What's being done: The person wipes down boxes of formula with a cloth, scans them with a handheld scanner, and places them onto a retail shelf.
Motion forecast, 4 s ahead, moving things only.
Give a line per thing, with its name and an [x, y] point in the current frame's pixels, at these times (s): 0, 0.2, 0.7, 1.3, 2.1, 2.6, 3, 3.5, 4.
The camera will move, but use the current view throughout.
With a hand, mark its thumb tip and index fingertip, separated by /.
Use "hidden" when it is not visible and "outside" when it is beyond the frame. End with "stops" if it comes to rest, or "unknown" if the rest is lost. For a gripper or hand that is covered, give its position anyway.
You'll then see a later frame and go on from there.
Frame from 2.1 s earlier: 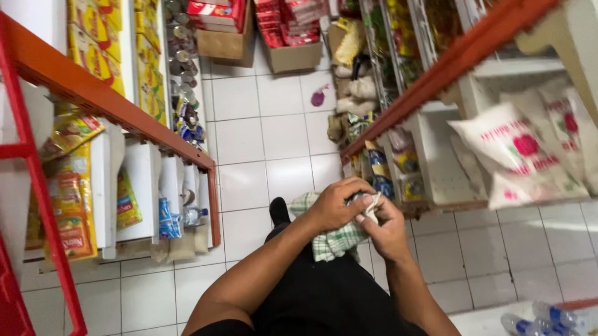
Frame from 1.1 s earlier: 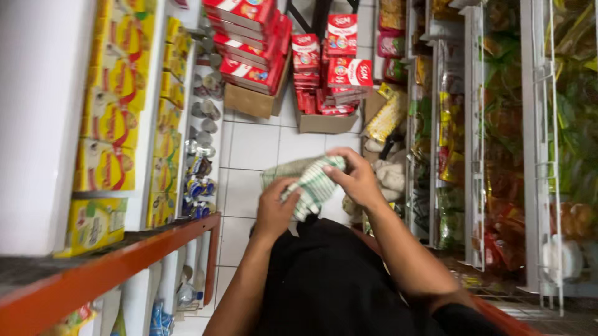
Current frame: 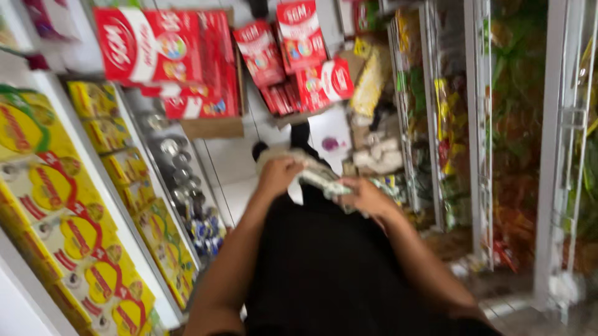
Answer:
green and white checked cloth: [316, 177] [313, 176] [319, 167] [315, 162] [319, 167] [335, 172] [299, 148] [254, 173] [282, 143]
red SGM Ananda 0-6 formula box: [325, 84] [325, 84] [325, 84] [325, 84] [312, 88] [323, 104] [290, 125] [245, 210] [267, 198]
left hand: [306, 165]/[295, 170] [304, 149]/[297, 150] [289, 76]/[271, 79] [262, 71]/[256, 75] [290, 94]/[283, 97] [306, 125]/[299, 116] [280, 166]/[275, 152] [250, 224]/[238, 217] [279, 204]/[252, 192]
right hand: [333, 200]/[328, 188] [327, 197]/[333, 200] [327, 197]/[327, 189] [330, 190]/[326, 189] [328, 196]/[329, 197] [343, 168]/[338, 168] [287, 187]/[285, 169] [247, 199]/[240, 178] [289, 187]/[281, 172]

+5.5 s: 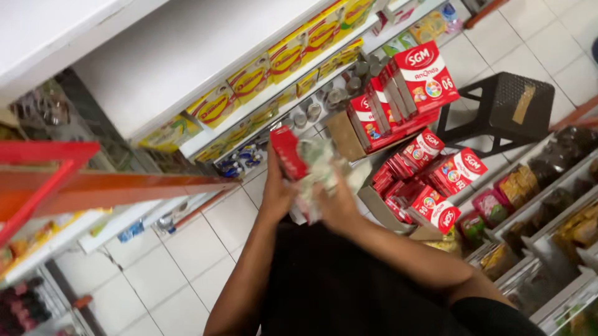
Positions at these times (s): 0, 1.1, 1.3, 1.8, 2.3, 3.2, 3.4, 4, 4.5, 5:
green and white checked cloth: [322, 170] [258, 188] [274, 178] [293, 175] [361, 144] [349, 109] [334, 157] [313, 119] [346, 107] [339, 132]
red SGM Ananda 0-6 formula box: [290, 154] [271, 243] [271, 226] [304, 237] [347, 200] [337, 169] [306, 106] [284, 92] [294, 145] [302, 145]
left hand: [305, 176]/[274, 139] [264, 184]/[281, 166] [261, 210]/[284, 170] [294, 211]/[310, 174] [334, 188]/[349, 157] [318, 158]/[332, 113] [309, 141]/[316, 112] [306, 133]/[287, 98] [262, 142]/[277, 127] [276, 136]/[281, 127]
right hand: [314, 183]/[323, 158] [268, 187]/[262, 171] [287, 170]/[279, 153] [321, 170]/[314, 147] [371, 139]/[365, 118] [351, 143]/[362, 101] [334, 177]/[342, 129] [303, 151]/[300, 124] [338, 128]/[331, 121] [317, 131]/[299, 125]

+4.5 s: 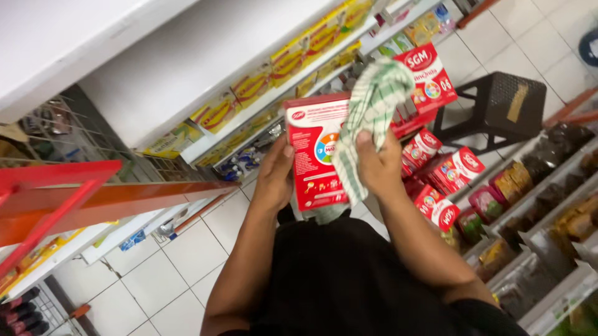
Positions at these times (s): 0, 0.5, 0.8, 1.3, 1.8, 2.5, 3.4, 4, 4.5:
green and white checked cloth: [372, 117] [362, 140] [328, 132] [332, 118] [347, 221] [385, 244] [402, 194] [400, 183] [420, 192]
red SGM Ananda 0-6 formula box: [320, 152] [325, 152] [305, 157] [315, 154] [369, 168] [412, 214] [413, 167] [414, 162] [430, 163]
black handheld barcode scanner: hidden hidden hidden hidden hidden [550, 264] [468, 206] [448, 214] [447, 232]
left hand: [290, 149]/[302, 134] [301, 143]/[304, 133] [280, 142]/[303, 135] [285, 142]/[313, 139] [353, 152]/[367, 155] [402, 219]/[401, 204] [409, 165]/[406, 166] [411, 159]/[409, 162] [422, 155]/[428, 165]
right hand: [364, 137]/[356, 129] [340, 139]/[321, 132] [305, 152]/[291, 147] [315, 141]/[329, 121] [407, 216]/[402, 197] [434, 247]/[428, 238] [448, 208]/[455, 213] [441, 217]/[443, 216] [432, 239]/[431, 237]

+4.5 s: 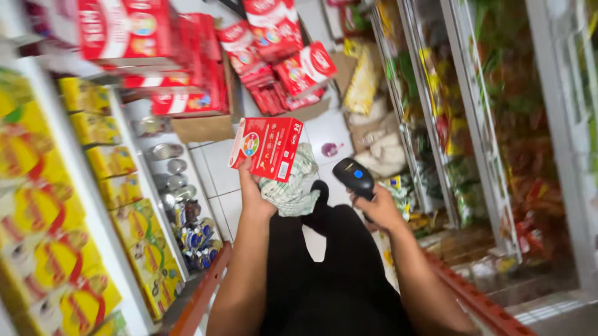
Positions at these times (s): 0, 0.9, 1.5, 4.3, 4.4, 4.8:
green and white checked cloth: [292, 185] [173, 313] outside [29, 230] outside outside
red SGM Ananda 0-6 formula box: [266, 147] [106, 260] [38, 325] outside outside outside
black handheld barcode scanner: [355, 178] [217, 322] outside hidden hidden hidden
left hand: [248, 156]/[269, 147] [72, 297]/[120, 252] outside/[49, 315] outside outside outside
right hand: [352, 194]/[352, 188] outside/[240, 320] [70, 266]/[65, 240] unknown

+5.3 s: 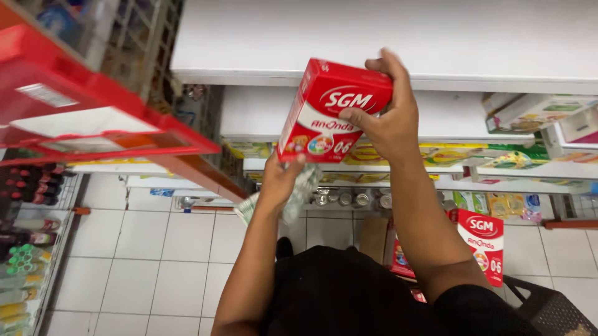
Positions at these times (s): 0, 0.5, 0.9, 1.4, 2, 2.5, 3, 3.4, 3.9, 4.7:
green and white checked cloth: [292, 194] [263, 156] [221, 190] [196, 192] [208, 193] [217, 197] [223, 199] [209, 196] [219, 203] [277, 206]
red SGM Ananda 0-6 formula box: [334, 114] [241, 14] [229, 3] outside outside outside outside outside outside outside
red Nestlé hanging sign: [79, 107] [47, 100] outside [37, 124] [64, 123] [84, 128] [95, 139] [92, 126] [92, 133] [75, 144]
left hand: [301, 159]/[299, 141] [232, 143]/[234, 118] [169, 164]/[185, 153] [135, 164]/[145, 149] [153, 167]/[163, 156] [174, 170]/[186, 160] [177, 181]/[185, 170] [161, 172]/[169, 162] [181, 181]/[194, 174] [264, 185]/[271, 188]
right hand: [342, 116]/[376, 57] [265, 2]/outside [247, 8]/outside [246, 0]/outside outside [254, 0]/outside [253, 1]/outside [252, 1]/outside [252, 3]/outside outside

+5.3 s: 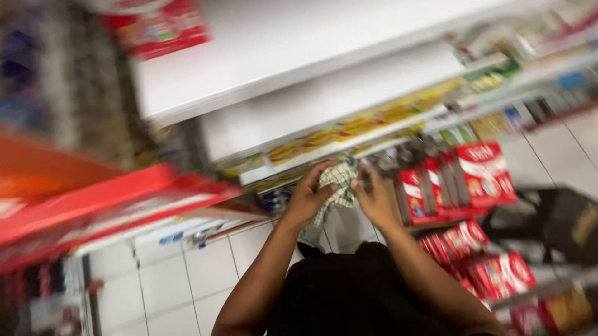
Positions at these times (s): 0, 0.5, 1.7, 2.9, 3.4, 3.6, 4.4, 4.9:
green and white checked cloth: [335, 187] [465, 252] [408, 298] [481, 300] [557, 298] [545, 291] [541, 204] [513, 209]
red SGM Ananda 0-6 formula box: hidden [475, 298] [475, 298] [478, 299] [510, 273] [540, 258] [488, 195] [547, 194]
left hand: [337, 187]/[336, 166] [453, 261]/[451, 239] [462, 245]/[449, 235] [469, 284]/[475, 279] [510, 281]/[519, 264] [521, 269]/[526, 249] [474, 215]/[476, 189] [487, 212]/[503, 183]
right hand: [351, 180]/[352, 168] [470, 262]/[467, 254] [409, 323]/[403, 319] [477, 297]/[470, 293] [516, 280]/[519, 282] [517, 277]/[520, 271] [493, 210]/[489, 203] [505, 217]/[508, 199]

